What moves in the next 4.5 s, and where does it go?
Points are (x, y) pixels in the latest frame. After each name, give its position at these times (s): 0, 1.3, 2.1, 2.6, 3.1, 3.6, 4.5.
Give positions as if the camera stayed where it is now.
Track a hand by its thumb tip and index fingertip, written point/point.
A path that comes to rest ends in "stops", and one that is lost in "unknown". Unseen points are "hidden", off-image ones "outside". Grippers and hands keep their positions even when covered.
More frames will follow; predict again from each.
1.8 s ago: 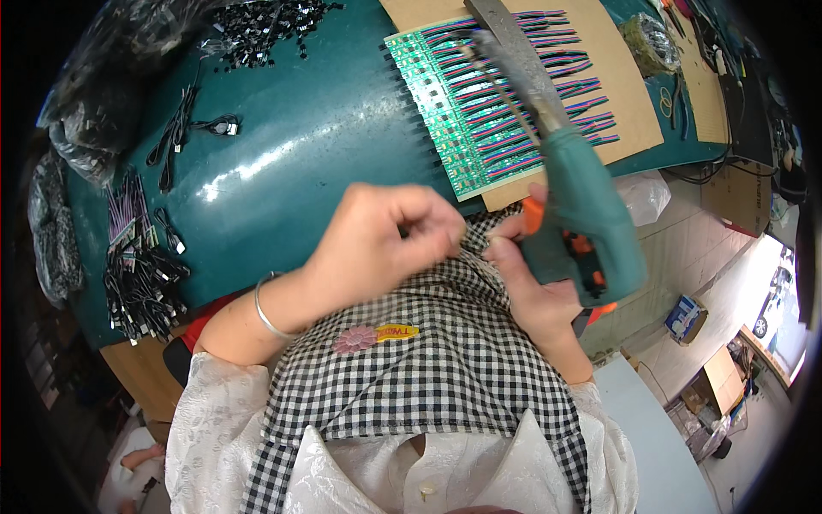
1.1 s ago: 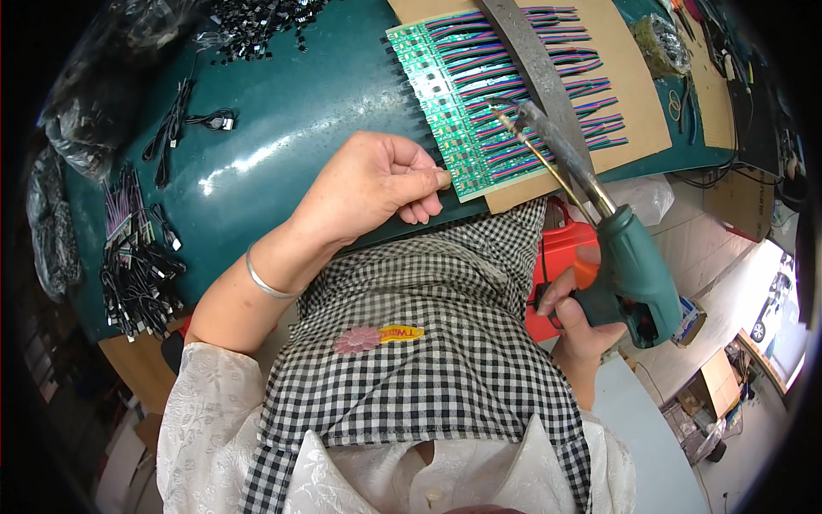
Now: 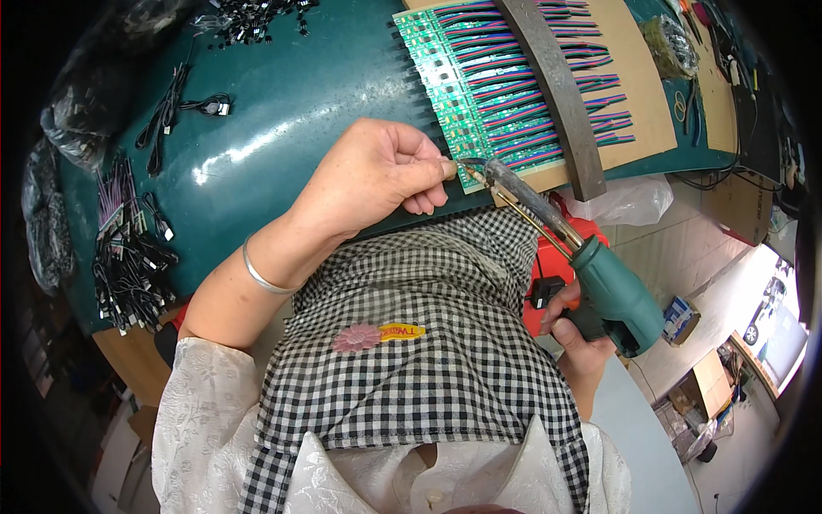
green soldering gun: (609, 283) (613, 279) (636, 288) (685, 259) (762, 232) (738, 187) (684, 222)
left hand: (456, 165)/(445, 180) (456, 162)/(446, 177) (454, 162)/(443, 176) (440, 160)/(436, 169) (218, 89)/(213, 75) (214, 89)/(215, 82) (259, 41)/(254, 36)
right hand: (552, 325)/(571, 279) (559, 328)/(576, 284) (582, 335)/(597, 273) (631, 312)/(642, 241) (736, 239)/(738, 194) (696, 193)/(705, 168) (615, 262)/(641, 204)

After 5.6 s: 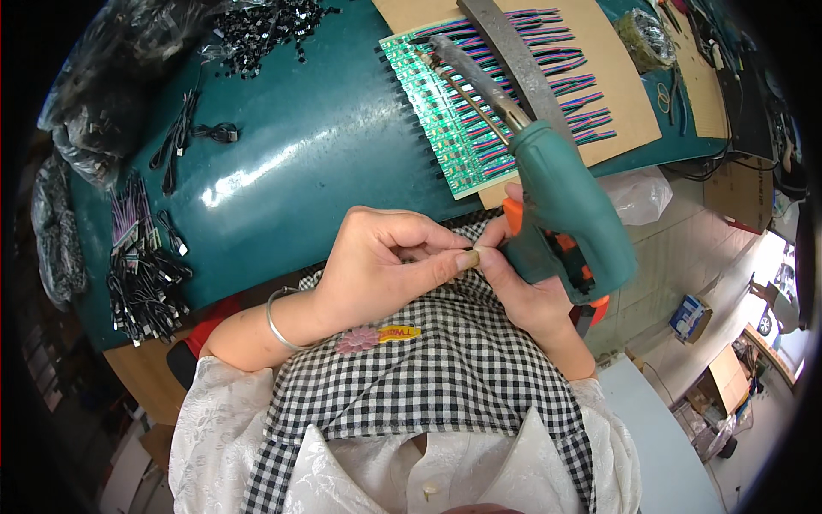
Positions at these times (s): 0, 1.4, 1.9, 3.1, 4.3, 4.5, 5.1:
green soldering gun: (563, 190) (632, 271) (613, 284) (613, 271) (678, 237) (683, 238) (643, 298)
small black component: (474, 251) (450, 191) stops
left hand: (464, 255)/(466, 248) (445, 182)/(443, 200) stops
right hand: (480, 253)/(503, 184) (567, 312)/(592, 252) (558, 329)/(573, 284) (565, 327)/(580, 281) (641, 290)/(640, 245) (637, 289)/(645, 244) (583, 339)/(610, 285)

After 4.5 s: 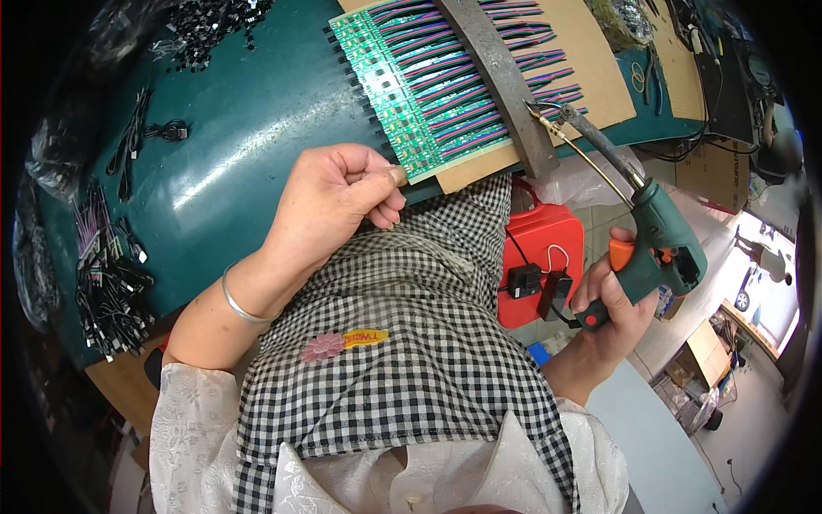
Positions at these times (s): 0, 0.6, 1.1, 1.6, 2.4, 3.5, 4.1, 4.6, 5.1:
green soldering gun: (661, 221) (620, 283) (587, 274) (589, 274) (612, 267) (631, 227) (648, 140) (631, 105) (561, 126)
small black component: (405, 175) (395, 177) (394, 175) (392, 174) (391, 168) (429, 201) stops
bundled black USB cable: (168, 130) (168, 130) (168, 130) (168, 130) (168, 130) (168, 130) (203, 167) (325, 199) (413, 212)
right hand: (614, 274)/(620, 227) (557, 327)/(584, 270) (526, 321)/(552, 275) (528, 318)/(556, 282) (550, 322)/(570, 260) (566, 284)/(586, 213) (541, 203)/(585, 136) (505, 177)/(566, 97) (481, 187)/(505, 165)

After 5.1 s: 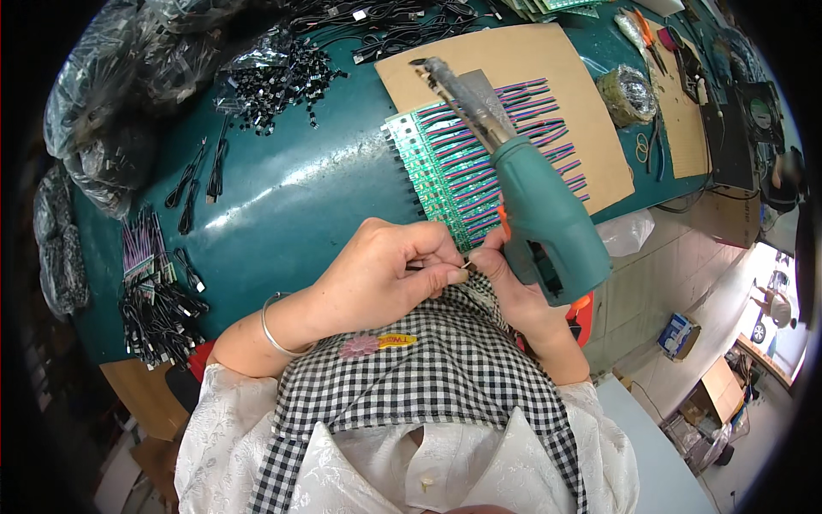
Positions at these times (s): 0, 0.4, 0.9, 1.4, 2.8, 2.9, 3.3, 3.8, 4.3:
green soldering gun: (539, 199) (557, 167) (549, 151) (554, 136) (563, 206) (563, 207) (589, 195) (593, 203) (575, 206)
bundled black USB cable: (430, 266) (439, 231) (418, 235) (426, 218) (388, 132) stops
left hand: (453, 267)/(455, 267) (445, 225)/(446, 232) (459, 234)/(458, 236) (458, 223)/(457, 213) (400, 129)/(395, 129) stops
right hand: (479, 248)/(497, 231) (480, 234)/(495, 202) (479, 224)/(502, 181) (485, 208)/(512, 153) (517, 278)/(539, 238) (518, 277)/(540, 238) (536, 266)/(560, 217) (543, 270)/(567, 221) (525, 278)/(549, 230)

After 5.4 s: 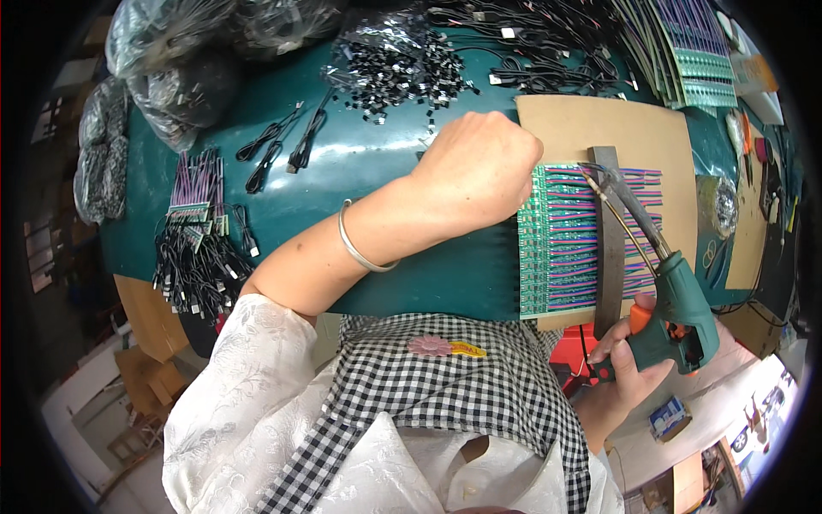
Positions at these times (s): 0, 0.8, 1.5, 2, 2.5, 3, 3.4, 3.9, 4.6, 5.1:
green soldering gun: (681, 293) (684, 294) (670, 241) (682, 252) (670, 237) (674, 233) (674, 236) (665, 242) (658, 276) (650, 273)
bundled black USB cable: (304, 145) (308, 147) (562, 276) (567, 268) (566, 271) (566, 269) (565, 269) (548, 271) (500, 155) (509, 150)
left hand: (516, 171)/(512, 167) (333, 91)/(325, 89) (569, 289)/(576, 280) (570, 275)/(580, 271) (564, 275)/(579, 271) (569, 274)/(576, 271) (572, 276)/(575, 273) (563, 274)/(565, 270) (530, 161)/(520, 156) (524, 160)/(515, 156)
right hand: (624, 338)/(649, 293) (626, 340)/(653, 294) (588, 290)/(632, 243) (592, 287)/(642, 247) (594, 278)/(617, 250) (595, 275)/(628, 234) (597, 276)/(629, 235) (584, 283)/(623, 240) (608, 327)/(638, 285) (603, 321)/(623, 290)

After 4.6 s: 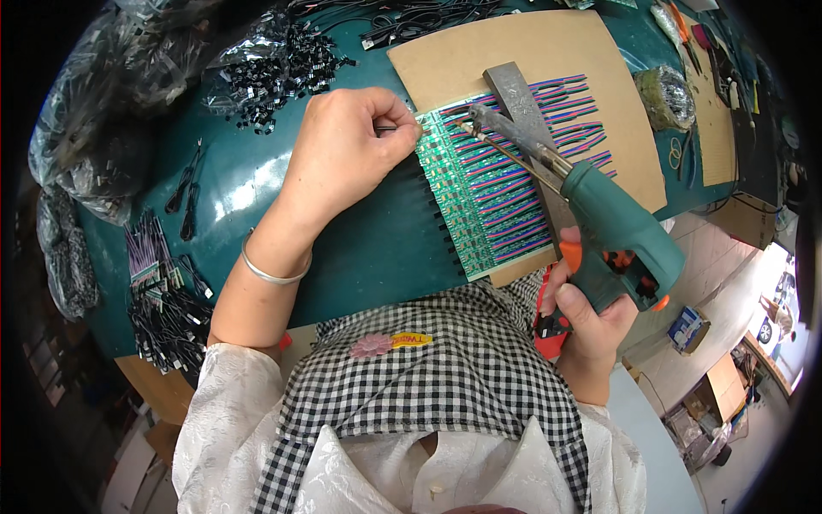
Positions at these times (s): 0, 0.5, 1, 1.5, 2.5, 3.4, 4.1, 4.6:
green soldering gun: (610, 212) (600, 210) (592, 209) (608, 216) (606, 220) (640, 219) (638, 213) (621, 193)
bundled black USB cable: (389, 128) (399, 120) (402, 113) (398, 115) (405, 129) (387, 140) (359, 162) (359, 162)
bundled black USB cable: (177, 197) (177, 197) (177, 197) (177, 197) (177, 197) (177, 197) (209, 157) (398, 234)
left hand: (415, 126)/(404, 123) (410, 126)/(401, 125) (407, 124)/(398, 122) (407, 122)/(399, 119) (414, 135)/(407, 129) (389, 146)/(374, 132) (216, 142)/(208, 137) (417, 223)/(412, 222)
right hand: (559, 289)/(588, 229) (551, 283)/(573, 238) (548, 281)/(569, 233) (559, 289)/(586, 226) (559, 286)/(581, 234) (589, 291)/(602, 228) (582, 288)/(598, 223) (525, 275)/(564, 203)

